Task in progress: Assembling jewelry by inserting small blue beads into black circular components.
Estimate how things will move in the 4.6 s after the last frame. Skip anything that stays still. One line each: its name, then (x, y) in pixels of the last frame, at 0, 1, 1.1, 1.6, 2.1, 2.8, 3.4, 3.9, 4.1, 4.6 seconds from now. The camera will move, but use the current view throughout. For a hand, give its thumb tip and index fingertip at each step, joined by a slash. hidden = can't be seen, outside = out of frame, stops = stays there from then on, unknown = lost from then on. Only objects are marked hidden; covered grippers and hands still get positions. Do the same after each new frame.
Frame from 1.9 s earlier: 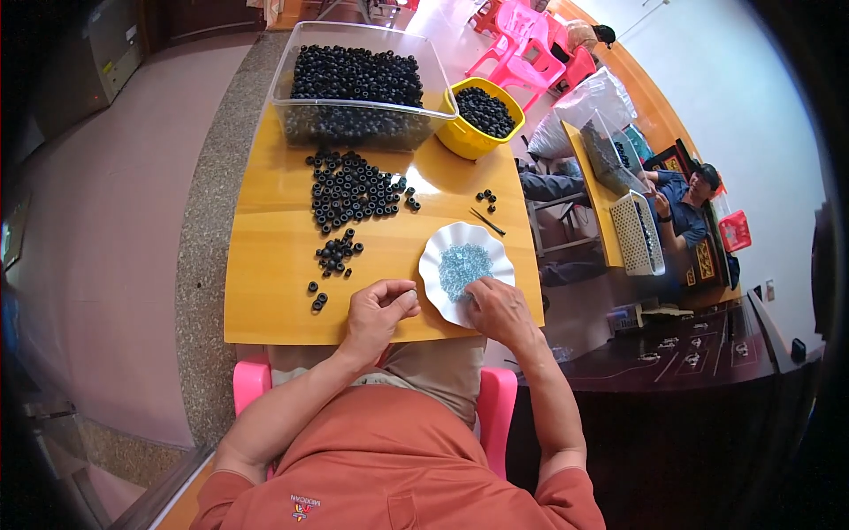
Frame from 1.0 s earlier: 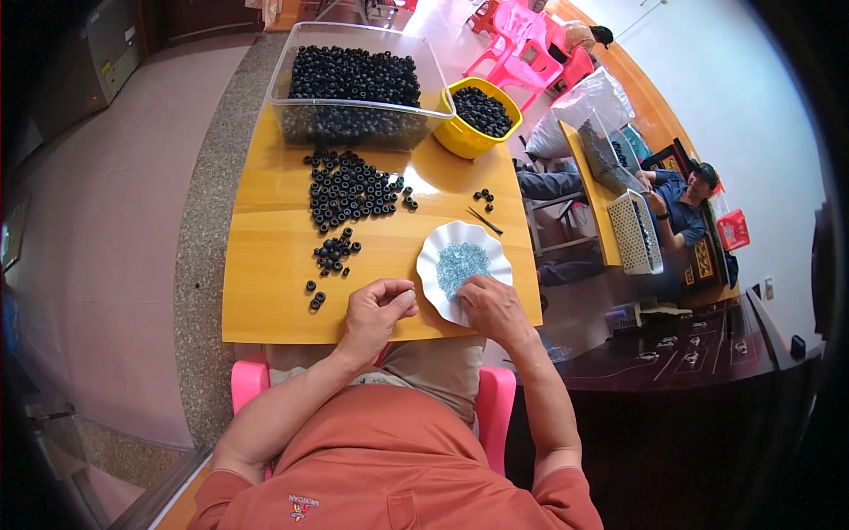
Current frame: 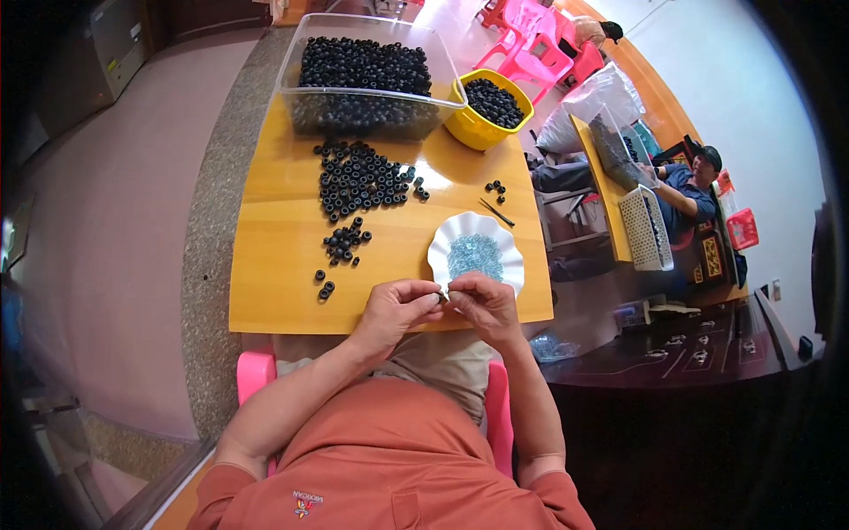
small black circular component: (442, 298) (449, 302) (449, 301) (450, 306) hidden hidden (477, 339) (476, 335) (474, 336) (466, 330)
left hand: (434, 297)/(439, 290) (442, 305)/(444, 302) (440, 302)/(442, 299) (447, 309)/(445, 307) (446, 309)/(442, 309) (447, 306)/(450, 300) (469, 340)/(472, 332) (469, 343)/(473, 329) (465, 338)/(469, 330) (460, 334)/(461, 326)
right hand: (454, 296)/(452, 290) (454, 305)/(452, 307) (451, 306)/(451, 304) (457, 307)/(454, 313) (453, 319)/(455, 306) (450, 311)/(452, 293) (365, 273)/(372, 259) (376, 276)/(381, 268) (391, 282)/(395, 271) (419, 283)/(416, 268)

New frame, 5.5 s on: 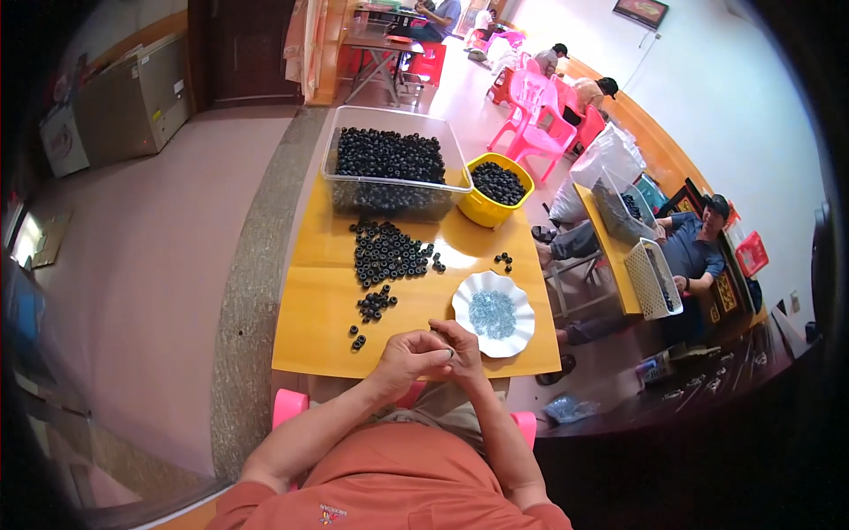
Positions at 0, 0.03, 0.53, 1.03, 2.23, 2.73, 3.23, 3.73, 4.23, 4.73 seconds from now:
left hand: (445, 354)/(446, 351) (444, 353)/(445, 350) (431, 346)/(432, 342) (432, 344)/(432, 341) (434, 347)/(433, 344) (436, 350)/(435, 346) (435, 348)/(433, 343) (432, 344)/(431, 342) (431, 343)/(430, 340) (430, 344)/(426, 338)
right hand: (430, 343)/(433, 324) (430, 342)/(433, 323) (434, 336)/(434, 329) (451, 335)/(449, 327) (444, 346)/(444, 341) (445, 348)/(445, 344) (443, 346)/(443, 340) (441, 350)/(445, 340) (433, 354)/(443, 339) (431, 356)/(438, 337)

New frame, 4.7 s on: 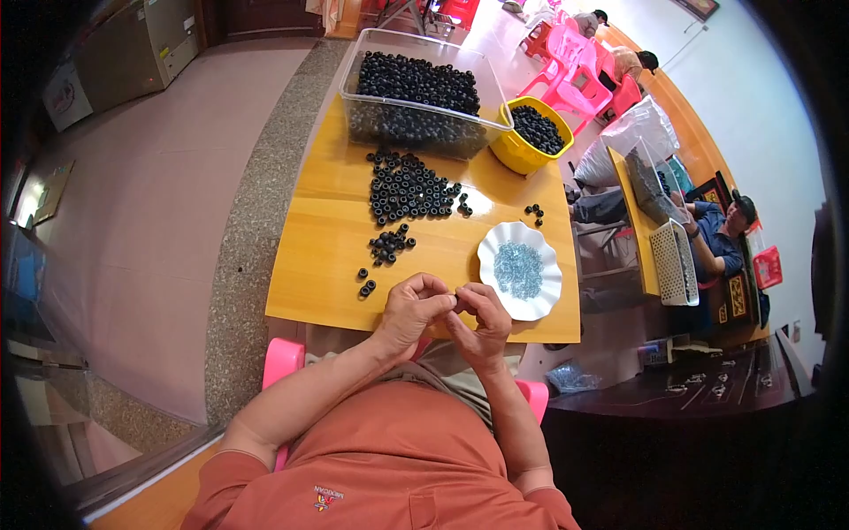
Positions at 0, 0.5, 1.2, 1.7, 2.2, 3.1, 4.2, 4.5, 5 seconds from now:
left hand: (449, 299)/(445, 291) (446, 284)/(447, 282) (449, 288)/(450, 283) (455, 298)/(455, 289) (456, 301)/(454, 297) (455, 299)/(452, 295) (449, 297)/(448, 300) (454, 305)/(452, 307) (472, 318)/(469, 318)
right hand: (448, 311)/(459, 292) (456, 303)/(473, 284) (455, 305)/(473, 285) (456, 311)/(467, 290) (457, 310)/(465, 295) (458, 310)/(464, 294) (547, 141)/(547, 136) (493, 193)/(493, 184) (421, 258)/(421, 247)

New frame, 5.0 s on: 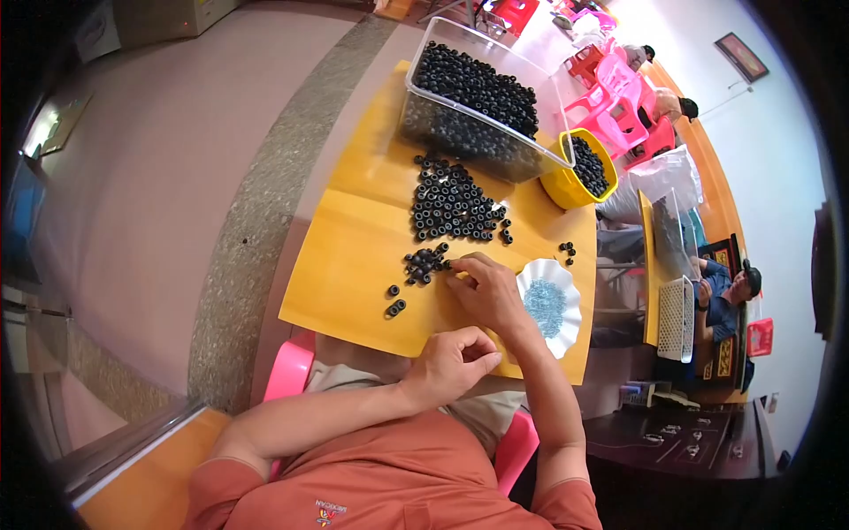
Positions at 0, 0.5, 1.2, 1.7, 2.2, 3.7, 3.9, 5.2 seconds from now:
black ring bead: (399, 305) (399, 305) (408, 306) (414, 306) (448, 301) hidden hidden hidden
black ring bead: (391, 311) (391, 311) (392, 310) (406, 305) stops
left hand: (496, 354)/(492, 353) (507, 371)/(505, 364) (512, 378)/(507, 373) (512, 377)/(507, 373) (509, 376)/(506, 369) (492, 359)/(488, 346) (492, 368)/(488, 351) (479, 344)/(482, 340)
right hand: (452, 279)/(454, 268) (424, 299)/(420, 281) (406, 318)/(404, 301) (411, 316)/(417, 298) (447, 309)/(453, 296) (481, 373)/(484, 362) (481, 375)/(485, 368) (532, 335)/(533, 324)

